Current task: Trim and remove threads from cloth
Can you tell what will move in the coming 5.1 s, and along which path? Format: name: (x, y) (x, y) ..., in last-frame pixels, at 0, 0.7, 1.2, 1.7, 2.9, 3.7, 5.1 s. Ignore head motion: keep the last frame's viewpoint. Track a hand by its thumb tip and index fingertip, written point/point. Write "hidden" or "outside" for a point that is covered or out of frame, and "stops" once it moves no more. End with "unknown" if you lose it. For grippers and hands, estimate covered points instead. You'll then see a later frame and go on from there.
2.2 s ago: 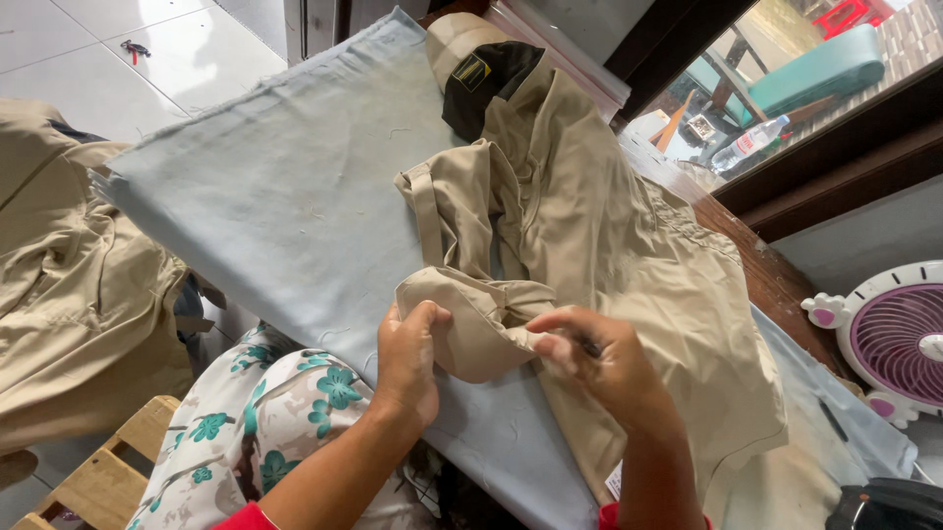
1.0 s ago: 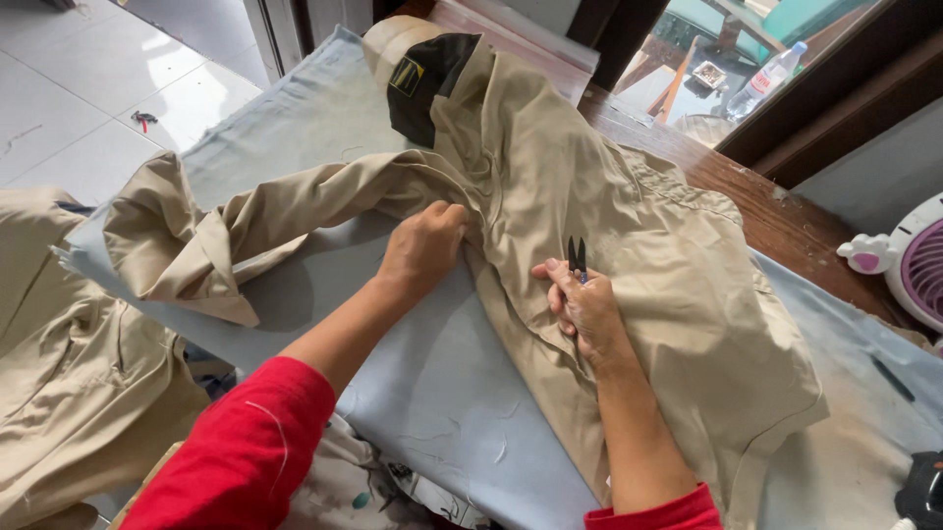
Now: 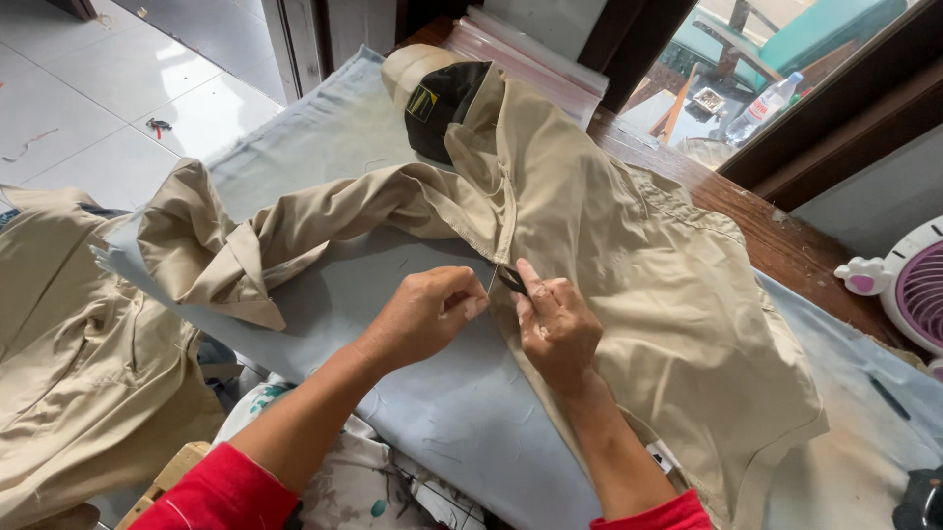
beige shirt with dark collar lining: (589, 265) (585, 266) (588, 265) (590, 265) (566, 278) (539, 271) (566, 268)
black thread snips: (513, 280) (507, 276) (507, 276) (546, 280) (502, 330) (511, 299) (495, 268)
left hand: (474, 302)/(479, 306) (475, 300)/(480, 300) (477, 301)/(480, 302) (504, 312)/(481, 329) (208, 307)/(204, 291) (226, 328)/(188, 269) (421, 239)/(402, 246)
right hand: (517, 294)/(521, 266) (511, 283)/(509, 261) (514, 286)/(511, 263) (528, 275)/(542, 251) (481, 318)/(472, 339) (502, 296)/(509, 243) (467, 261)/(460, 244)

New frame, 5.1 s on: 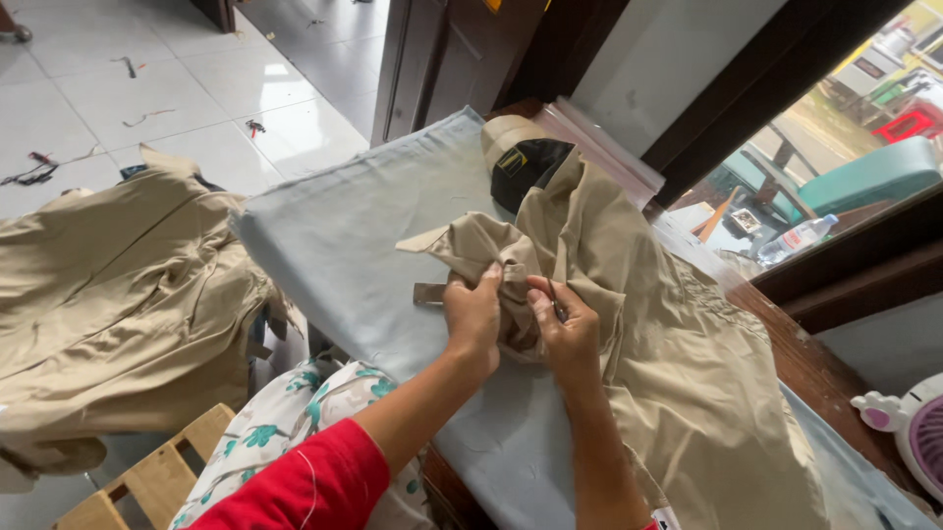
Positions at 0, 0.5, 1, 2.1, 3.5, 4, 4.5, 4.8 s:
beige shirt with dark collar lining: (619, 317) (622, 311) (609, 307) (606, 303) (634, 340) (605, 305) (628, 317) (618, 307)
black thread snips: (557, 303) (586, 299) (577, 315) (585, 306) hidden hidden hidden (568, 290)
left hand: (504, 263)/(479, 268) (514, 284)/(504, 276) (505, 290)/(501, 285) (530, 295)/(521, 287) (524, 270)/(512, 277) (509, 267)/(501, 274) (516, 269)/(504, 280) (501, 278)/(505, 277)
right hand: (535, 291)/(531, 277) (555, 289)/(545, 293) (538, 319)/(535, 331) (546, 298)/(549, 300) unknown

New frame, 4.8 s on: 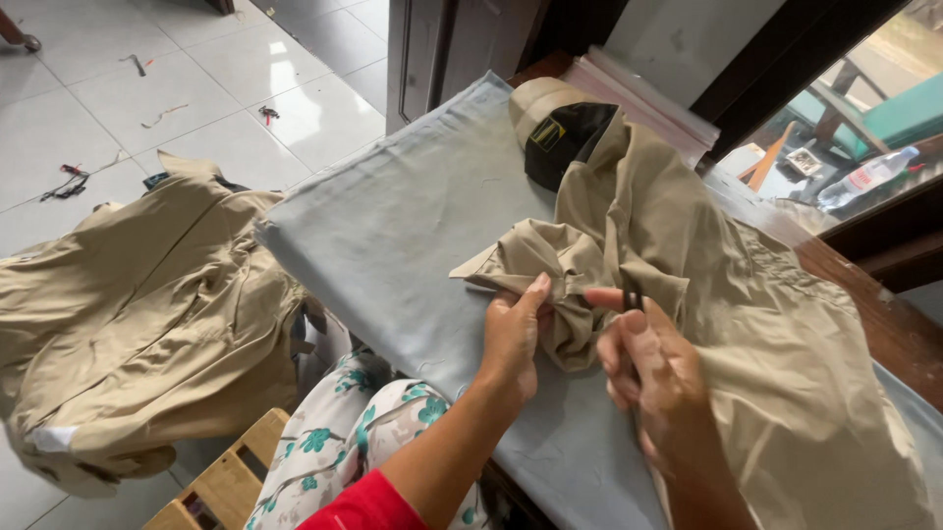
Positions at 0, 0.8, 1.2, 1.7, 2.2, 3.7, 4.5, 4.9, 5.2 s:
beige shirt with dark collar lining: (685, 302) (679, 295) (673, 289) (672, 291) (670, 288) (695, 292) (697, 304) stops
black thread snips: (632, 297) (590, 318) (590, 315) (621, 325) (600, 356) (700, 313) (840, 376) (693, 327) (718, 305)
left hand: (546, 276)/(548, 273) (547, 285)/(553, 291) (554, 288)/(558, 291) (567, 283)/(569, 285) (542, 281)/(550, 276) (599, 316)/(605, 294) (597, 322)/(604, 294) (602, 326)/(612, 297) (608, 328)/(615, 297)
right hand: (629, 319)/(589, 299) (582, 327)/(592, 349) (586, 325)/(591, 347) (588, 325)/(597, 316) (577, 364)/(579, 369) (665, 307)/(654, 296) (828, 394)/(794, 449) (662, 330)/(655, 306) (671, 314)/(676, 319)

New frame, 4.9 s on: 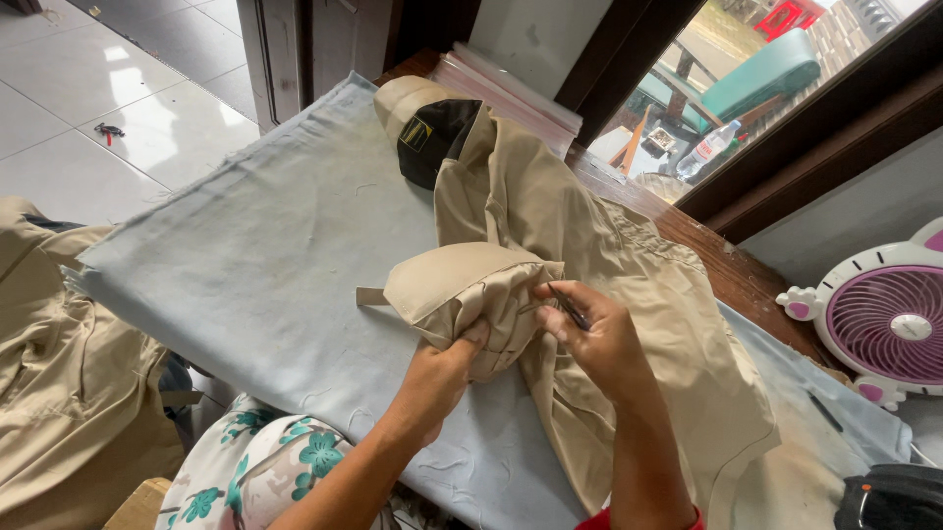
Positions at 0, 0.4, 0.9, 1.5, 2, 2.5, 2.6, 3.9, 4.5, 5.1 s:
black thread snips: (569, 308) (587, 283) (574, 318) (536, 311) (534, 301) (615, 383) (624, 348) (551, 339) (557, 331) (549, 331)
left hand: (483, 321)/(492, 291) (488, 322)/(495, 290) (502, 313)/(480, 278) (483, 304)/(463, 280) (488, 301)/(469, 275) (457, 293)/(459, 270) (459, 291)/(463, 270) (517, 371)/(530, 317) (496, 339)/(507, 336) (487, 312)/(452, 361)
right hand: (542, 315)/(534, 293) (550, 298)/(554, 302) (534, 333)/(520, 339) (492, 315)/(496, 302) (500, 306)/(499, 312) (634, 401)/(606, 454) (614, 341)/(610, 345) (525, 339)/(526, 351) (527, 328)/(528, 343) (521, 331)/(525, 347)

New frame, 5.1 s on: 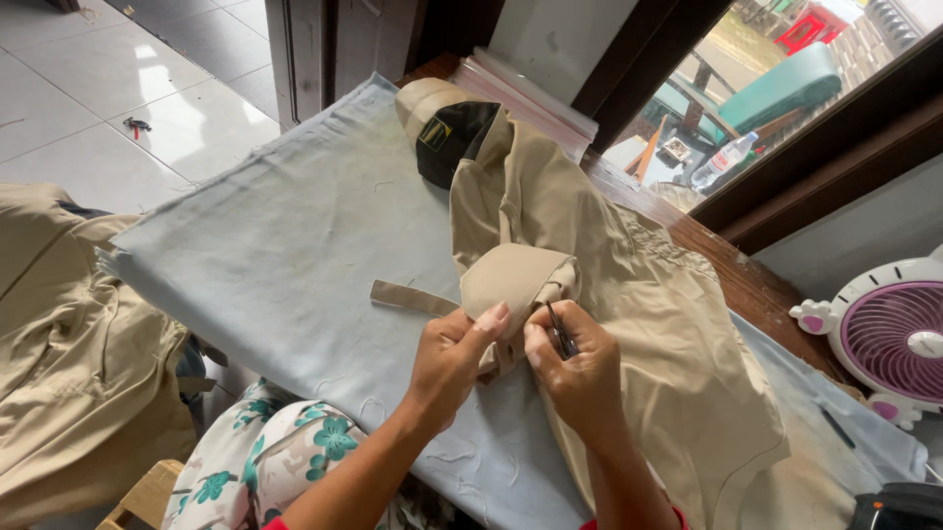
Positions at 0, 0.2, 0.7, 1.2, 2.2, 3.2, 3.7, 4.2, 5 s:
black thread snips: (560, 330) (560, 328) (524, 315) (526, 315) (598, 290) (625, 284) (616, 281) (619, 277) (549, 323)
left hand: (500, 310)/(464, 356) (491, 303)/(508, 321) (452, 278)/(489, 275) (462, 281)/(509, 293) (456, 326)/(458, 315) (541, 367)/(529, 300) (449, 305)/(420, 246) (548, 356)/(548, 323) (509, 322)/(498, 317)
right hand: (533, 329)/(536, 344) (526, 331)/(528, 342) (502, 322)/(510, 324) (501, 315)/(509, 329) (569, 281)/(562, 271) (593, 291)/(606, 297) (572, 300)/(572, 283) (581, 291)/(578, 292) (508, 333)/(504, 324)

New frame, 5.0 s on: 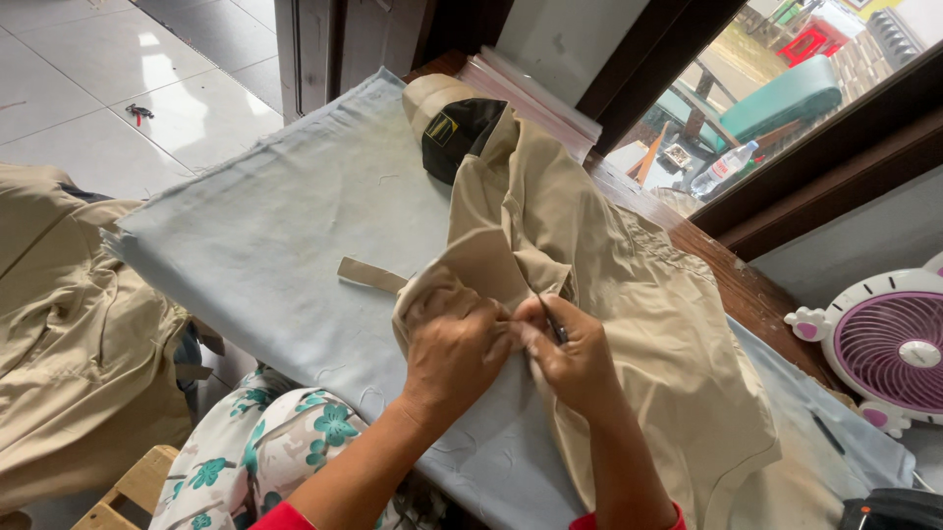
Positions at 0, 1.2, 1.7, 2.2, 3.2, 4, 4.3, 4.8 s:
black thread snips: (551, 319) (544, 325) (559, 300) (560, 304) (552, 293) (532, 304) (545, 297) (525, 312)
left hand: (512, 318)/(500, 313) (501, 320)/(493, 319) (503, 319)/(503, 307) (498, 311)/(499, 324) (514, 308)/(517, 336) (512, 307)/(490, 323) (500, 300)/(502, 328) (486, 299)/(494, 325)
right hand: (510, 329)/(506, 319) (511, 327)/(520, 350) (521, 304)/(518, 330) (521, 303)/(528, 315) (539, 289)/(550, 303) (509, 308)/(505, 327) (516, 300)/(515, 317) (500, 308)/(498, 308)

